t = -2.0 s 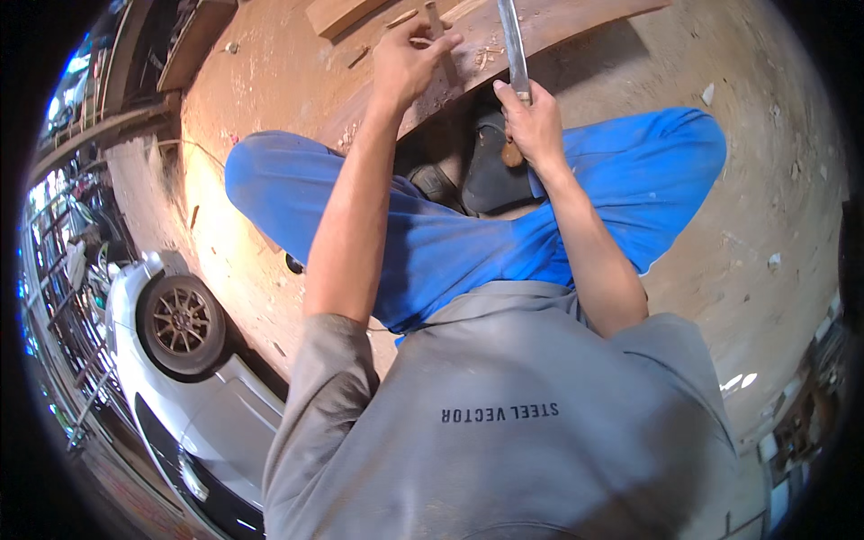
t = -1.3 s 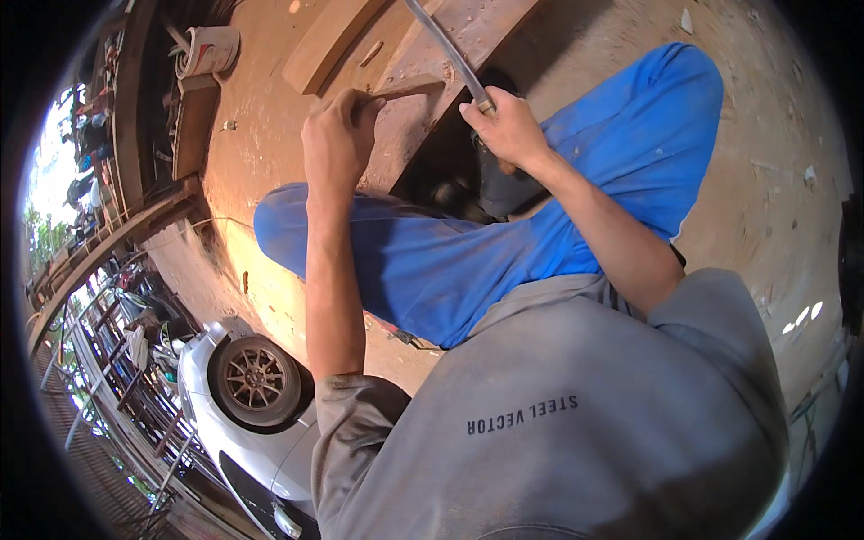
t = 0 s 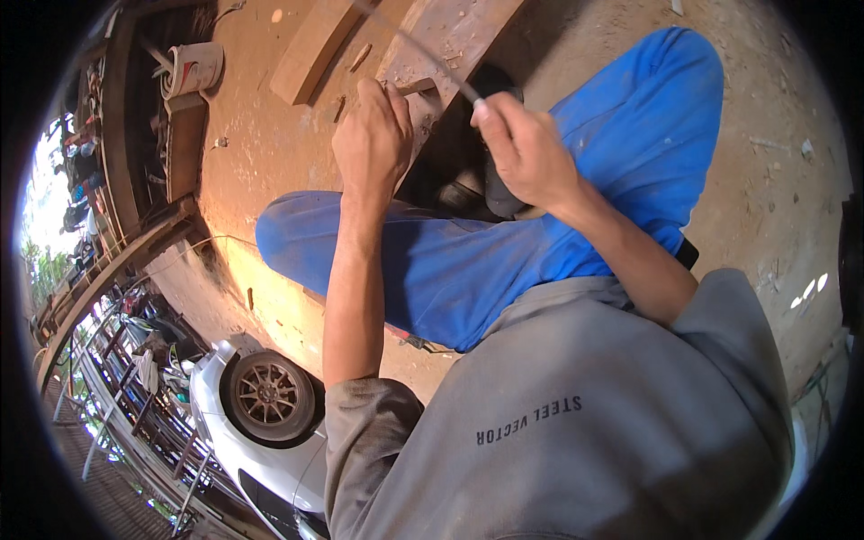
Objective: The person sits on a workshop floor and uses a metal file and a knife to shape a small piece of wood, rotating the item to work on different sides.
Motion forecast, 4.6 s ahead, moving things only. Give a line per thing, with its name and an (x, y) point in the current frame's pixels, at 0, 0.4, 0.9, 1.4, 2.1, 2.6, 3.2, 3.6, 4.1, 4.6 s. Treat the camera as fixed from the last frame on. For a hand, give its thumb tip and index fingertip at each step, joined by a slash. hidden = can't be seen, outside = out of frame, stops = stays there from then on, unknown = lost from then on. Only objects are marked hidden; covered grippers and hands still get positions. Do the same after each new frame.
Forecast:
long knife with wooden handle: (443, 67) (442, 108) (440, 107) (437, 94) (431, 104) (430, 76) (425, 68) (434, 111) (440, 113) (432, 112)
right hand: (477, 112)/(486, 122) (472, 138)/(494, 152) (476, 139)/(492, 145) (464, 116)/(482, 137) (464, 129)/(486, 152) (464, 119)/(465, 135) (453, 101)/(460, 141) (465, 141)/(483, 159) (471, 142)/(485, 151) (460, 139)/(484, 162)

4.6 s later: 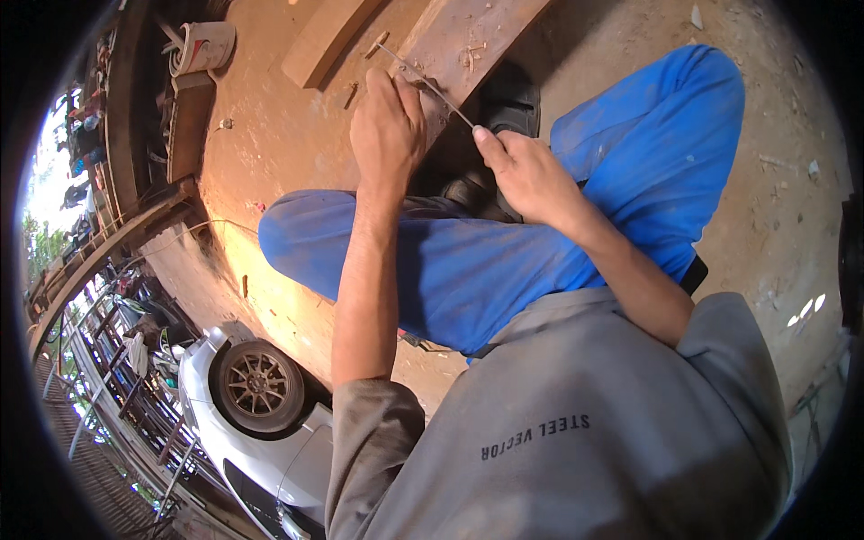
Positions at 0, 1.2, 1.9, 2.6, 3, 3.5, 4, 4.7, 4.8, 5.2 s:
long knife with wooden handle: (450, 104) (473, 85) (472, 75) (491, 86) (478, 88) (482, 95) (475, 100) (459, 109) (452, 98) (480, 109)
small wooden stick: (417, 84) (431, 82) (438, 79) (435, 68) (432, 71) (426, 77) (424, 84) stops
left hand: (405, 79)/(393, 92) (421, 76)/(408, 89) (431, 81)/(419, 93) (430, 66)/(414, 86) (426, 72)/(409, 87) (416, 73)/(402, 93) (410, 88)/(392, 107) (407, 100)/(398, 104) (409, 103)/(403, 101) (413, 98)/(405, 100)
right hand: (478, 132)/(499, 159) (495, 122)/(501, 161) (500, 88)/(503, 145) (523, 153)/(532, 176) (517, 149)/(530, 177) (519, 140)/(535, 169) (520, 152)/(531, 180) (490, 149)/(508, 172) (486, 139)/(504, 167) (505, 142)/(524, 165)

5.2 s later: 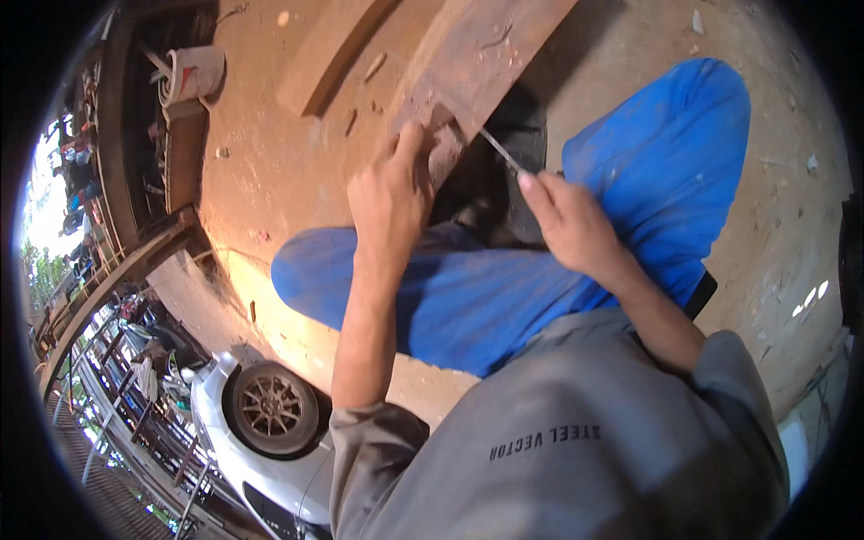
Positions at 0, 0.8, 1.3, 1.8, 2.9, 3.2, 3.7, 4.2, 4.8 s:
long knife with wooden handle: (494, 144) (502, 126) (460, 168) (463, 157) (483, 144) (464, 149) (455, 113) (463, 115) (487, 125)
small wooden stick: (432, 124) (424, 119) (422, 134) (426, 130) (424, 126) (424, 128) (476, 156) (484, 164) (489, 154)
left hand: (424, 135)/(417, 138) (416, 131)/(399, 147) (409, 138)/(393, 154) (411, 133)/(399, 135) (410, 131)/(401, 132) (405, 130)/(392, 151) (466, 155)/(447, 167) (498, 186)/(473, 190) outside
right hand: (522, 180)/(541, 200) (519, 192)/(521, 214) (491, 208)/(509, 220) (496, 196)/(512, 213) (509, 187)/(528, 198) (502, 184)/(520, 200) (473, 171)/(483, 150) (485, 164)/(484, 141) (475, 163)/(496, 145)

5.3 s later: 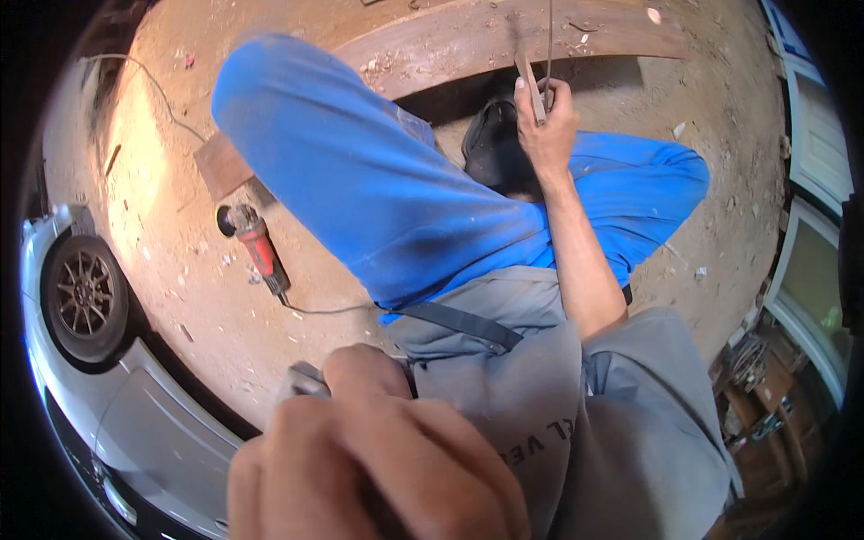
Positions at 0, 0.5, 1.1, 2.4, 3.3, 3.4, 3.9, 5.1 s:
long knife with wooden handle: (548, 65) (564, 54) (541, 64) (555, 67) (557, 65) (555, 63) (546, 64) (538, 64)
left hand: outside outside outside (403, 179)/(402, 171) (425, 186)/(416, 179) (423, 178)/(411, 172) (421, 177)/(404, 176) (429, 198)/(411, 203)
right hand: (517, 83)/(536, 88) (526, 83)/(541, 91) (511, 80)/(531, 83) (528, 79)/(531, 89) (529, 76)/(532, 87) (527, 75)/(530, 86) (520, 79)/(522, 91) (514, 77)/(515, 88)

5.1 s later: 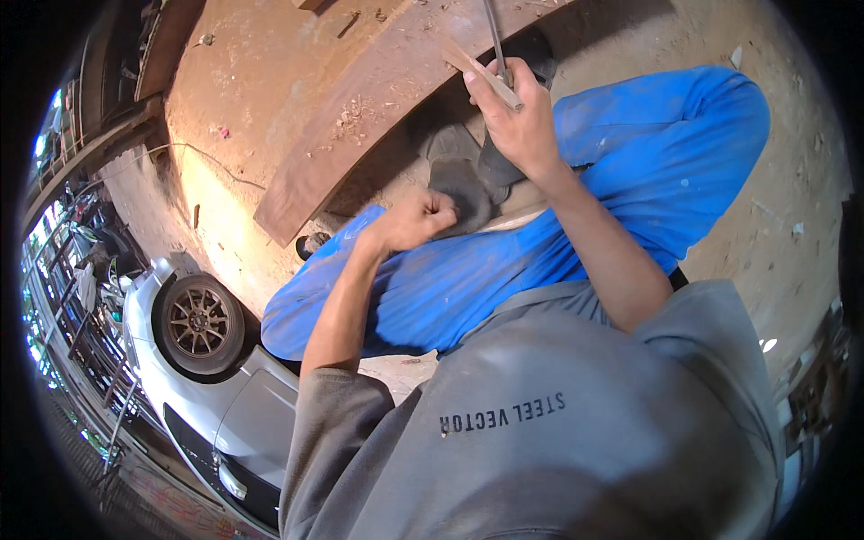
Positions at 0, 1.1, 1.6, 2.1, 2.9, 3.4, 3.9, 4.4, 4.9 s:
long knife with wooden handle: (497, 43) (496, 47) (500, 50) (498, 51) (491, 49) (501, 43) (491, 48) (479, 52) (485, 44)
left hand: (451, 213)/(436, 220) (465, 241)/(461, 235) (475, 225)/(455, 224) (466, 236)/(458, 233) (445, 235)/(440, 233) (438, 248)/(430, 251) (384, 206)/(384, 207) (387, 210)/(382, 204) (375, 211)/(376, 214)
right hand: (470, 74)/(488, 79) (467, 74)/(485, 79) (472, 76)/(488, 85) (469, 77)/(486, 83) (465, 75)/(476, 83) (477, 70)/(486, 81) (469, 73)/(478, 86) stops

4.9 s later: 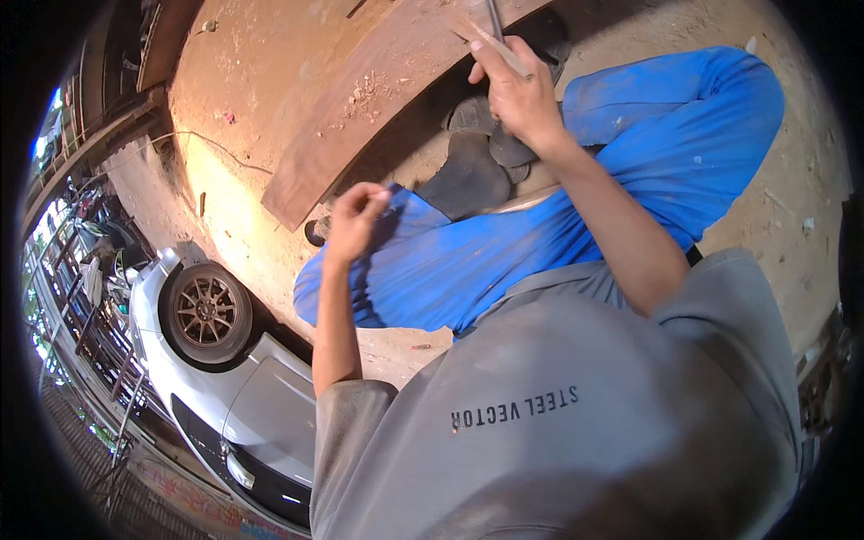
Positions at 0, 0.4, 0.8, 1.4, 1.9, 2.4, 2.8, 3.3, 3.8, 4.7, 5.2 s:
long knife with wooden handle: (494, 22) (501, 20) (492, 15) (492, 15) (496, 14) (498, 18) (489, 12) (462, 5) (471, 12) (439, 17) outside
small wooden stick: (491, 45) (492, 44) (483, 44) (482, 36) (490, 39) (489, 38) (477, 32) (456, 39) (463, 45) (448, 61) (494, 41)
left hand: (384, 194)/(385, 197) (453, 130)/(439, 142) (442, 150)/(433, 165) (490, 183)/(479, 160) (488, 196)/(489, 193) (473, 167)/(462, 143) (453, 154)/(426, 143) (476, 134)/(422, 117) (468, 114)/(427, 114) (263, 224)/(253, 205) (327, 206)/(294, 186)
right hand: (475, 50)/(485, 65) (479, 46)/(481, 59) (468, 57)/(474, 54) (472, 51)/(464, 49) (480, 47)/(470, 52) (477, 59)/(467, 41) (468, 57)/(458, 41) (454, 44)/(452, 60) (447, 50)/(452, 65) (442, 66)/(446, 83) (489, 47)/(482, 57)

